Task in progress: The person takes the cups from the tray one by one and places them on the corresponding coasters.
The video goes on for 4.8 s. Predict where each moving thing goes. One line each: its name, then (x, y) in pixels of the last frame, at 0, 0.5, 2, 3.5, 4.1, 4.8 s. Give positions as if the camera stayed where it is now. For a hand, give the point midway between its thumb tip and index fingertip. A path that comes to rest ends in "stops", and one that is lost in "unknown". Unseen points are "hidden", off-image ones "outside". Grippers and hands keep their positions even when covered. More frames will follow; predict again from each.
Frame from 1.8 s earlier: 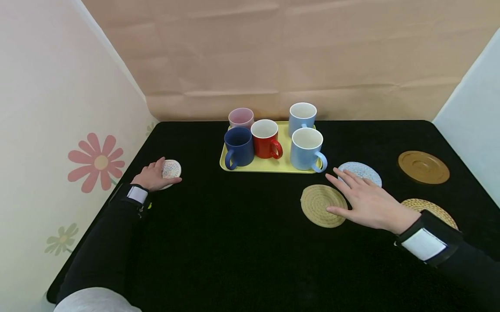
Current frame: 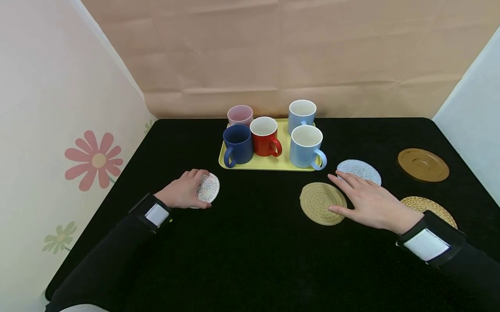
white speckled woven coaster: (201, 190) (211, 195) stops
olive-tan woven coaster: (323, 204) (323, 204) (323, 204) (322, 202) (320, 202) (300, 200)
left hand: (212, 190) (222, 198) (222, 196) (187, 173) stops
right hand: (336, 193) (335, 193) (333, 196) (320, 205) (318, 205) (298, 203)

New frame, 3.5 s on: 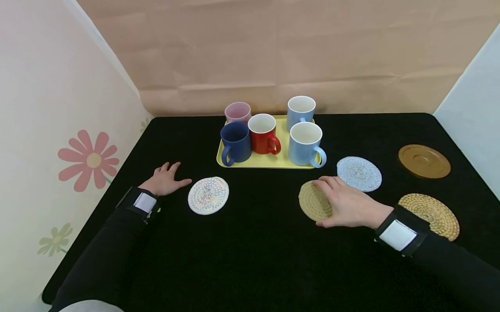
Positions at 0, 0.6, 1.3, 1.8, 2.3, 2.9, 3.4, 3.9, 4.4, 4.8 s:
olive-tan woven coaster: (322, 201) (320, 200) (300, 199) (285, 197) (271, 198) (258, 200) stops
right hand: (320, 204) (318, 204) (298, 202) (282, 202) (268, 203) (254, 204) (252, 203) (265, 201) (323, 198) (350, 183)

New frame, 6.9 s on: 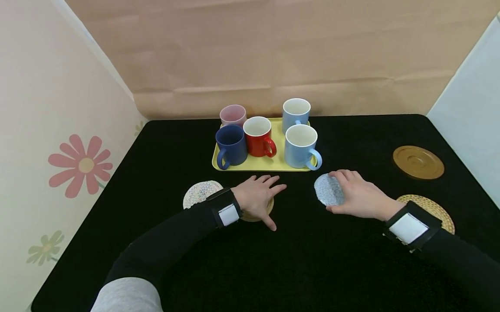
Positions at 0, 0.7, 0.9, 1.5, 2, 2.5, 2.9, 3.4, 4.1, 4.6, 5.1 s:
light blue woven coaster: (336, 191) (329, 202) (329, 202) (332, 203) (332, 203) (332, 204) (326, 204) (314, 205) (306, 205) stops
right hand: (334, 192) (328, 204) (328, 204) (361, 204) (362, 203) unknown

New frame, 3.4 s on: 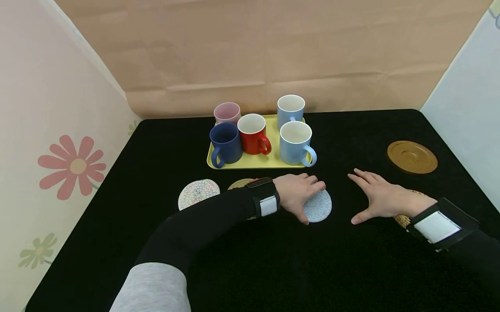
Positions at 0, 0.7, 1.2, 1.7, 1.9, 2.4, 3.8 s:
left hand: (323, 207) (315, 208) (314, 207) (314, 206) (314, 206) (309, 203) unknown

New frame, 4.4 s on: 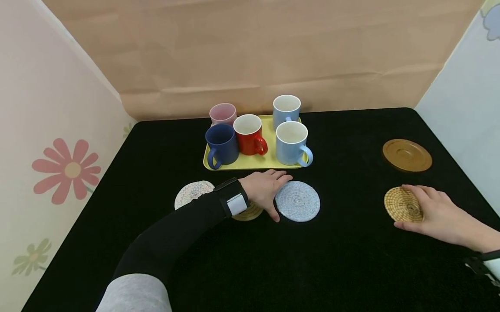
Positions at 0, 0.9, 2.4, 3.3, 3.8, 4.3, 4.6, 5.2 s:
woven straw coaster: hidden (379, 199) (350, 198) stops

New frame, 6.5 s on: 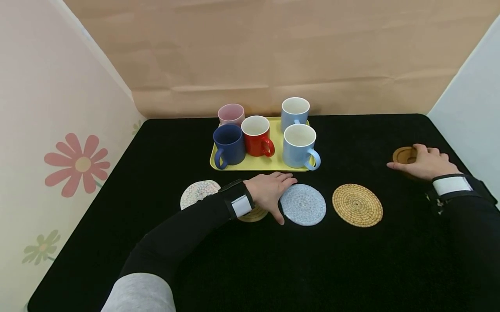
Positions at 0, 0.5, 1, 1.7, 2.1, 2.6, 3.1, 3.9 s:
brown wooden coaster: (417, 163) (417, 164) (416, 168) (416, 179) (413, 187) (414, 198) (418, 205) (420, 203)
right hand: (414, 153) (414, 155) (412, 159) (408, 172) (405, 180) (404, 193) (407, 200) (410, 198)

